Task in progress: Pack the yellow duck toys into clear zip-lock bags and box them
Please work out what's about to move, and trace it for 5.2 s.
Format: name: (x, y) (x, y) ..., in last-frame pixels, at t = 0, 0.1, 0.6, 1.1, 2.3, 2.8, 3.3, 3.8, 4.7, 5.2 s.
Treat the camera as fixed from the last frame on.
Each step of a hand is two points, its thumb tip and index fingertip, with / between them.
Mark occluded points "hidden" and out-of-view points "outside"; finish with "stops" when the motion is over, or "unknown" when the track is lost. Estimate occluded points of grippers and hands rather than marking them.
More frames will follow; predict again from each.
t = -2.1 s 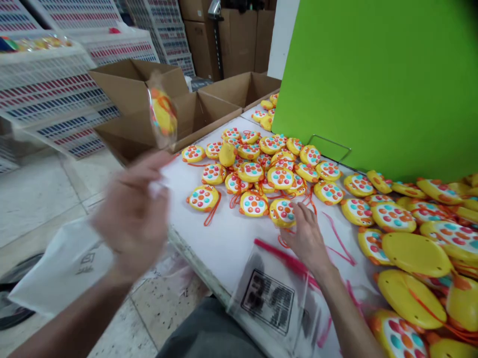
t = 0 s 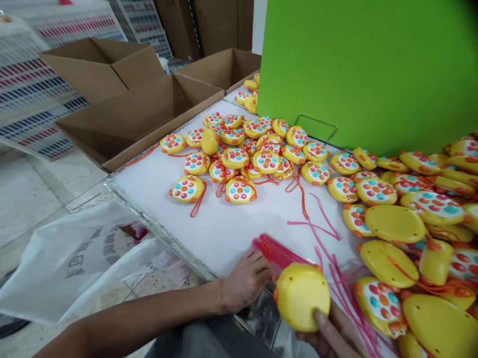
yellow duck toy: (302, 296) (307, 280) (283, 273) (265, 300) (268, 286) (264, 283) (87, 91) hidden hidden hidden
clear plastic bag: (265, 303) (267, 307) (250, 303) (255, 303) (267, 280) (254, 277) (89, 89) hidden hidden hidden
yellow duck toy: (240, 190) (240, 190) (240, 190) (240, 190) (240, 190) (240, 190) (240, 190) (262, 199) (298, 286) (283, 263)
clear plastic bag: hidden hidden hidden hidden hidden hidden (249, 267) (249, 267) (262, 293) (270, 305)
left hand: (274, 279)/(274, 279) (274, 281)/(275, 281) (253, 252)/(257, 250) (261, 253)/(265, 255) (253, 247)/(254, 250) (242, 244)/(247, 251) (81, 183)/(57, 161) (272, 277)/(275, 255) (267, 265)/(275, 257) (272, 283)/(267, 282)
right hand: (317, 303)/(305, 281) (317, 293)/(312, 270) (294, 288)/(291, 265) (279, 271)/(277, 265) (310, 264)/(309, 256) (298, 263)/(294, 269) (263, 216)/(256, 200) (262, 204)/(265, 187) (316, 308)/(315, 282) (291, 280)/(294, 256)

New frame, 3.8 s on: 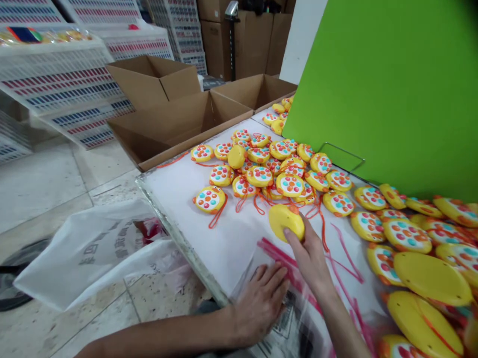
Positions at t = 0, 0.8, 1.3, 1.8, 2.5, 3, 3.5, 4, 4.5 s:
yellow duck toy: (285, 222) (319, 329) (301, 296) (287, 336) (282, 349) (290, 321) (288, 318) (266, 293) (156, 133)
clear plastic bag: (284, 308) (278, 327) (289, 344) (288, 328) (282, 344) (291, 313) (288, 311) (266, 290) (156, 132)
left hand: (288, 311)/(293, 286) (283, 296)/(293, 288) (292, 319)/(284, 316) (283, 280)/(283, 287) (278, 293)/(286, 307) (275, 273)/(279, 282) (274, 271)/(276, 272) (241, 258)/(233, 258) (213, 204)/(205, 190)
right hand: (288, 229)/(291, 212) outside/(341, 329) (313, 320)/(315, 291) (308, 321)/(301, 317) (288, 287)/(281, 288) (417, 350)/(419, 356) (320, 297)/(318, 301) (325, 309)/(315, 306) (293, 300)/(287, 288)

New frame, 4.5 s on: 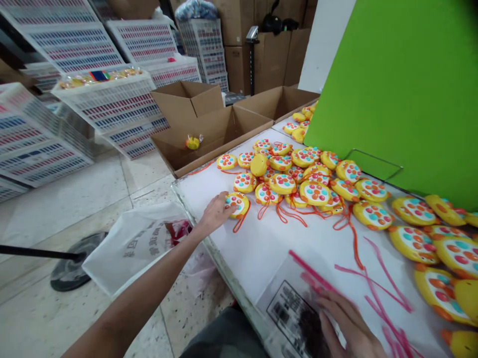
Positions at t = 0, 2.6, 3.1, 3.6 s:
yellow duck toy: (236, 205) hidden hidden (366, 312)

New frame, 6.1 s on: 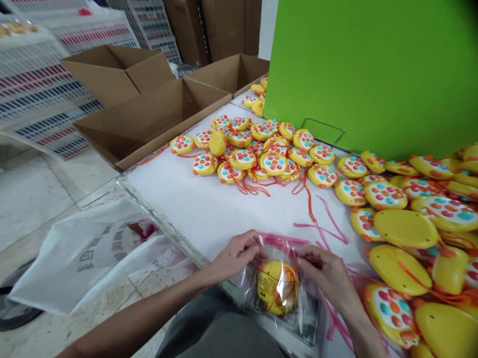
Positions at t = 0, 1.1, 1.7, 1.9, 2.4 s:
clear plastic bag: hidden (272, 270) (266, 279) (267, 283) (267, 283)
left hand: (263, 248)/(263, 250) (250, 253)/(253, 232) (257, 274)/(266, 251) (258, 279)/(267, 256) (260, 281)/(268, 256)

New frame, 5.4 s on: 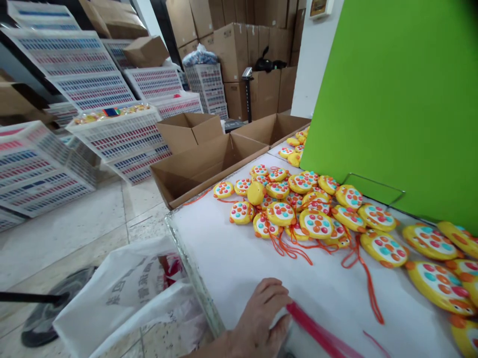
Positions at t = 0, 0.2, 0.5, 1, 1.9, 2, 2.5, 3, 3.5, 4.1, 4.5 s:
yellow duck toy: (316, 224) (316, 224) (316, 224) (315, 225) (320, 323) (335, 330) outside outside outside outside outside
left hand: (288, 319)/(297, 308) (289, 322)/(297, 309) (288, 317)/(296, 309) (288, 324)/(296, 315) (318, 310)/(322, 330) (312, 311)/(319, 337) outside outside outside outside outside

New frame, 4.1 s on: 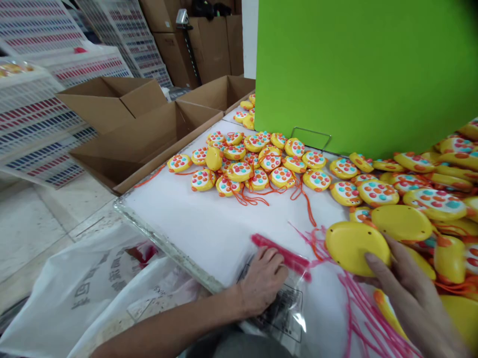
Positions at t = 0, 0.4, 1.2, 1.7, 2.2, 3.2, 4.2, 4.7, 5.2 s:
yellow duck toy: (357, 249) (309, 287) (293, 275) (275, 320) (280, 307) (280, 294) (273, 282) (274, 291) (276, 294)
clear plastic bag: (282, 298) (277, 306) (269, 298) (273, 306) (277, 293) (275, 284) (266, 273) (270, 286) (269, 291)
left hand: (284, 277)/(285, 276) (278, 279)/(286, 259) (264, 274)/(265, 275) (267, 261)/(269, 269) (268, 262)/(273, 271) (262, 260)/(264, 262) (253, 252)/(257, 248) (251, 267)/(245, 267) (252, 267)/(246, 269)
right hand: (368, 255)/(372, 231) (317, 302)/(315, 265) (301, 296)/(302, 265) (289, 295)/(284, 303) (299, 263)/(296, 251) (334, 275)/(334, 270) (293, 257)/(294, 258) (314, 278)/(308, 282) (300, 276)/(302, 289)

